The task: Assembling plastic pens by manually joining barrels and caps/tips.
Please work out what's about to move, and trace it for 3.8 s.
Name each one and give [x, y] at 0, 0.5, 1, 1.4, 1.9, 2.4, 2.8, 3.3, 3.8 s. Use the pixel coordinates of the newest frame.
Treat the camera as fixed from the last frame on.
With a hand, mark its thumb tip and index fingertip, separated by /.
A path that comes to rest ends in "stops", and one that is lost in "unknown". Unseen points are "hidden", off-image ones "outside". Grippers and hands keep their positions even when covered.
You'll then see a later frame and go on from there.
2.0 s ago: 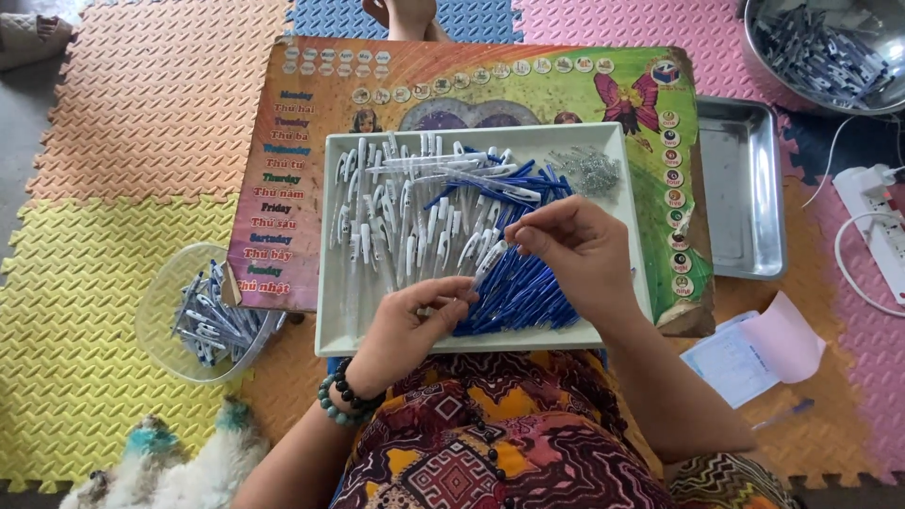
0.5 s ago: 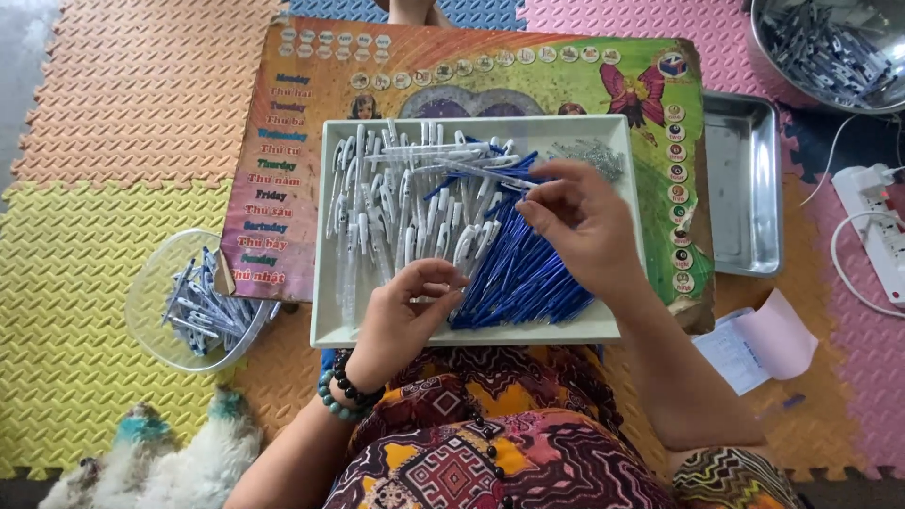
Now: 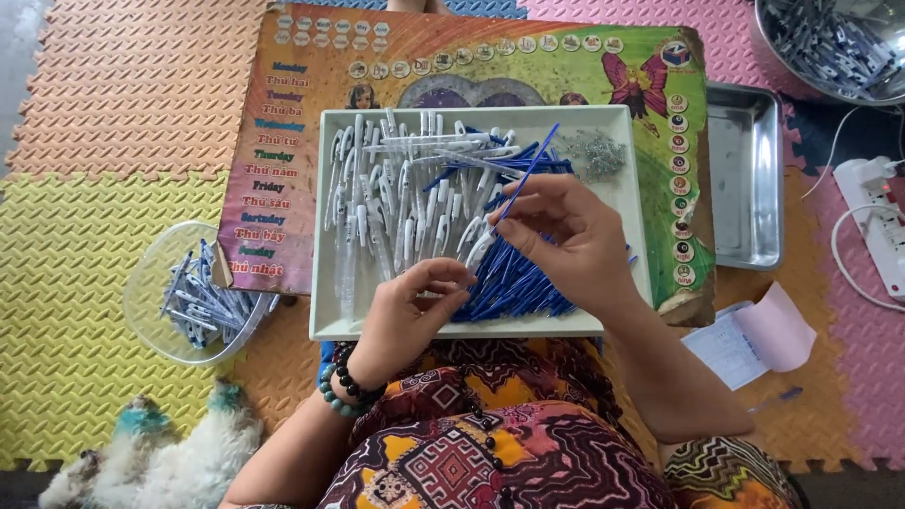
short blue pen plunger: hidden hidden hidden [513, 207] [528, 207] [522, 211] [519, 218] [515, 229] [510, 237]
left hand: [468, 290]/[467, 267] [463, 287]/[457, 261] [449, 283]/[445, 259] [457, 283]/[452, 256] [466, 297]/[469, 268] [459, 288]/[464, 264] [451, 282]/[460, 264] [449, 281]/[458, 264] [442, 281]/[450, 265]
right hand: [499, 226]/[507, 187] [535, 189]/[532, 180] [498, 194]/[499, 193] [515, 216]/[509, 162] [528, 215]/[532, 176] [532, 210]/[529, 186] [532, 211]/[532, 195] [525, 224]/[521, 213] [516, 235]/[505, 229]

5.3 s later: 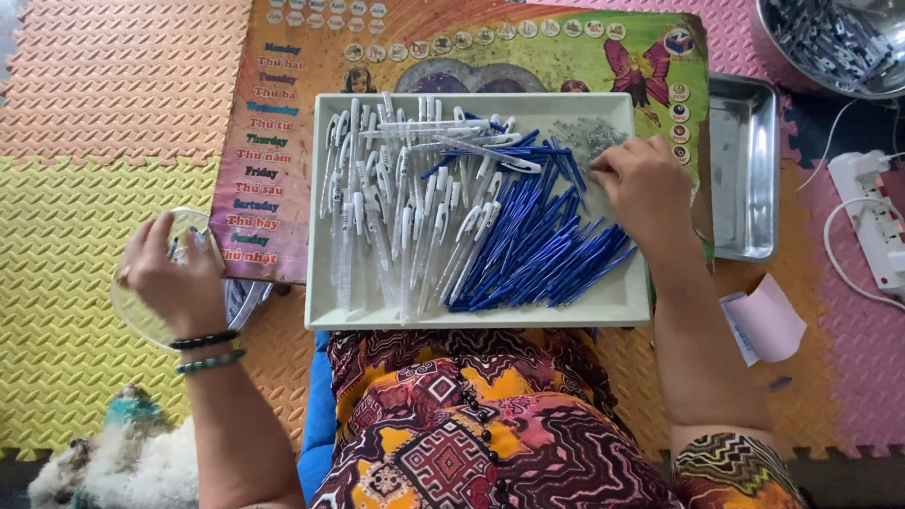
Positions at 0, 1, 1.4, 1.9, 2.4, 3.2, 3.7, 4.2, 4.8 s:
clear pen barrel with white clip: [495, 156] [505, 152] [487, 201] [490, 214] [518, 233] [491, 225] [501, 225] [508, 232] [507, 242]
thin blue ink refill: hidden hidden hidden hidden hidden hidden [558, 205] [596, 151] [544, 186]
left hand: [187, 235]/[168, 213] [446, 166]/[458, 161] [447, 256]/[453, 230] [450, 271]/[459, 237] [457, 281]/[476, 251] [456, 278]/[469, 246] [455, 282]/[463, 247] [461, 289]/[478, 256] [464, 294]/[484, 260]
right hand: [591, 173]/[596, 170] [592, 185]/[600, 177] [597, 170]/[601, 169] [592, 178]/[592, 171] [549, 197]/[557, 187] [573, 167]/[576, 164] [574, 188]/[580, 188] [581, 165]/[595, 131] [529, 222]/[532, 153]

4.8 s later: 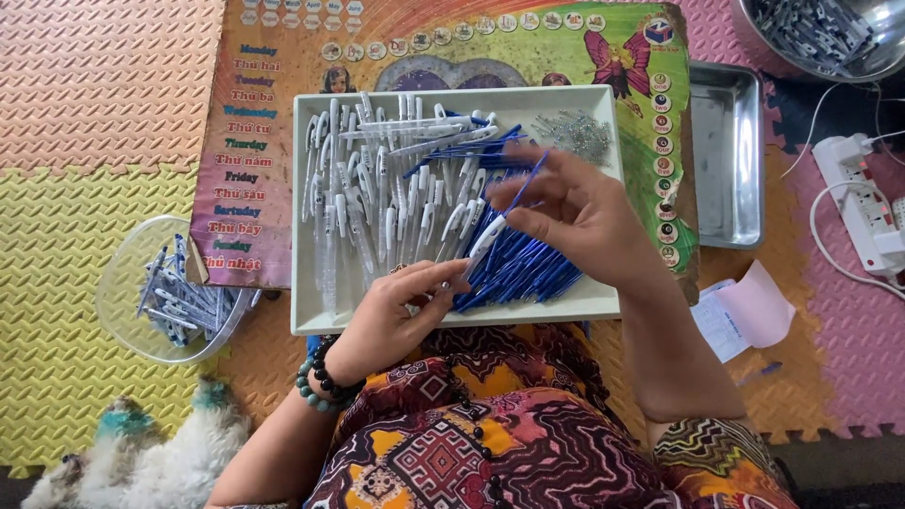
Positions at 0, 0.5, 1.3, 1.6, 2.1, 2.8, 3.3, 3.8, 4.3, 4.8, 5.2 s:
clear pen barrel with white clip: [481, 246] [463, 234] [478, 243] [479, 242] [474, 235] [470, 244] [470, 248] [469, 254] [472, 259] [476, 263] [419, 229]
short blue pen plunger: hidden hidden [524, 178] [515, 188] [519, 195] [509, 222] [511, 229] hidden hidden hidden hidden
left hand: [451, 295]/[470, 260] [443, 289]/[456, 250] [451, 291]/[466, 259] [449, 286]/[465, 255] [435, 275]/[453, 247] [418, 275]/[431, 255] [417, 275]/[431, 259] [420, 280]/[435, 265] [420, 284]/[434, 270] [425, 291]/[440, 278] [367, 265]/[388, 244]
right hand: [512, 221]/[513, 151] [570, 152]/[573, 151] [523, 189]/[536, 144] [521, 184]/[524, 160] [528, 191]/[529, 182] [508, 221]/[507, 213] [512, 226]/[505, 227] [516, 235]/[510, 231] [514, 236]/[508, 240] [518, 242]/[511, 234] [522, 236]/[520, 219]

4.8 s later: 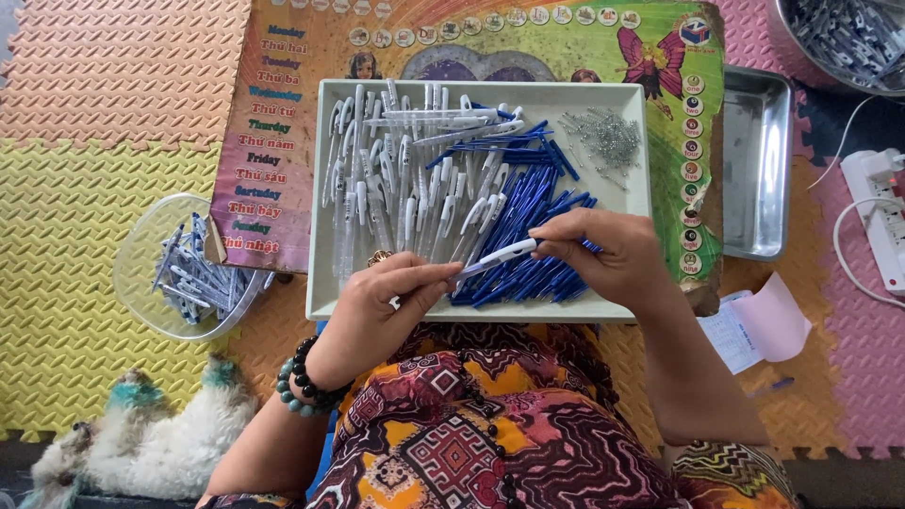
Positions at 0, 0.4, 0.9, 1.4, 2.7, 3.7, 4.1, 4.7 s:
clear pen barrel with white clip: [496, 259] [440, 221] [151, 243] hidden hidden hidden hidden hidden
clear pen barrel with white clip: [470, 133] [470, 133] [470, 133] [470, 133] [524, 219] [442, 189] [446, 191] [453, 199]
thin blue ink refill: hidden hidden hidden hidden [508, 139] [502, 137] [518, 167] [528, 169]
left hand: [443, 284]/[459, 271] [386, 255]/[408, 234] [168, 275]/[158, 262] [313, 105]/[306, 104] [475, 254]/[487, 242] [403, 236]/[416, 207] [404, 238]/[419, 211] [407, 241]/[424, 214]
right hand: [540, 240]/[534, 232] [545, 234]/[544, 217] [619, 177]/[624, 175] [609, 184]/[607, 168] [563, 189]/[582, 183] [544, 147]/[542, 144] [561, 162]/[558, 164] [569, 158]/[565, 160]

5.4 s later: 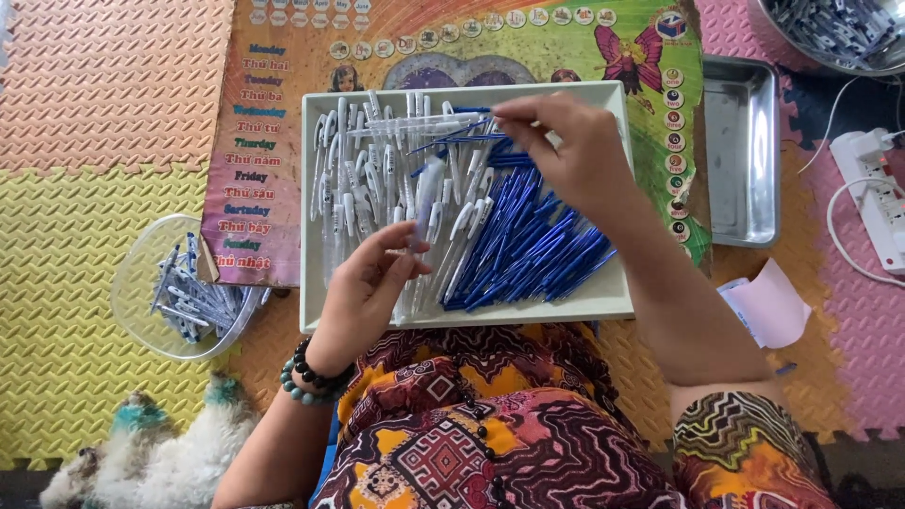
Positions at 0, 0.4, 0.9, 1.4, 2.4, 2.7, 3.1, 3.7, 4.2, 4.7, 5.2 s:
clear pen barrel with white clip: [426, 202] [396, 212] [449, 226] [467, 238] [469, 236] [471, 235] [471, 238] stops
short blue pen plunger: hidden hidden [508, 144] [501, 172] [498, 188] [499, 195] [501, 197] [508, 198] [498, 211] hidden hidden
left hand: [409, 263]/[415, 227] [412, 258]/[420, 233] [441, 275]/[441, 238] [451, 279]/[457, 243] [450, 283]/[457, 248] [451, 285]/[459, 251] [452, 284]/[458, 251] [449, 285]/[458, 254] [433, 271]/[443, 248] [428, 269]/[438, 249] [426, 275]/[437, 258]
right hand: [505, 130]/[496, 113] [506, 167]/[514, 159] [502, 157]/[498, 116] [504, 174]/[505, 142] [507, 181]/[501, 170] [509, 179]/[506, 173] [518, 182]/[514, 172] [520, 189]/[517, 176] [507, 207]/[498, 203] [503, 211]/[495, 219] [507, 217]/[496, 219]

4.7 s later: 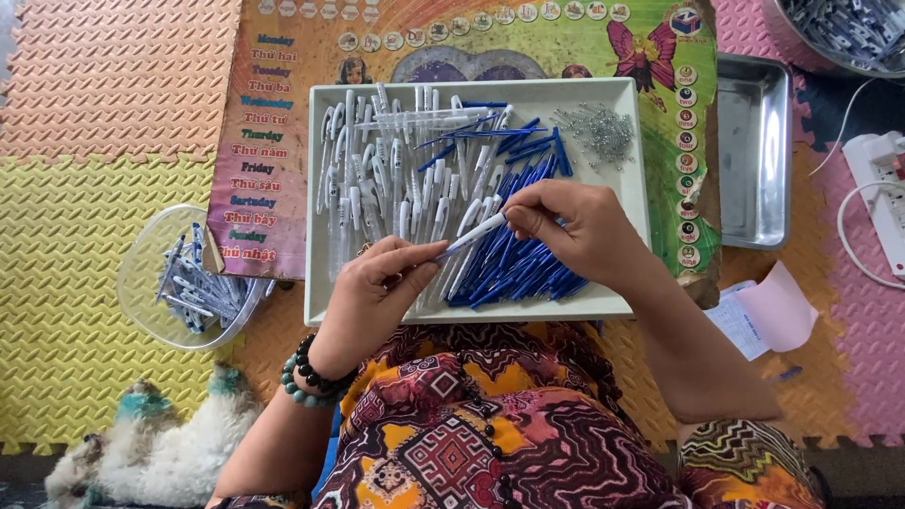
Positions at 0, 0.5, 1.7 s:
left hand: [435, 263]/[446, 244] [433, 270]/[444, 253] [239, 140]/[230, 118]
right hand: [513, 207]/[504, 214] [516, 213]/[505, 215] [593, 168]/[601, 168]

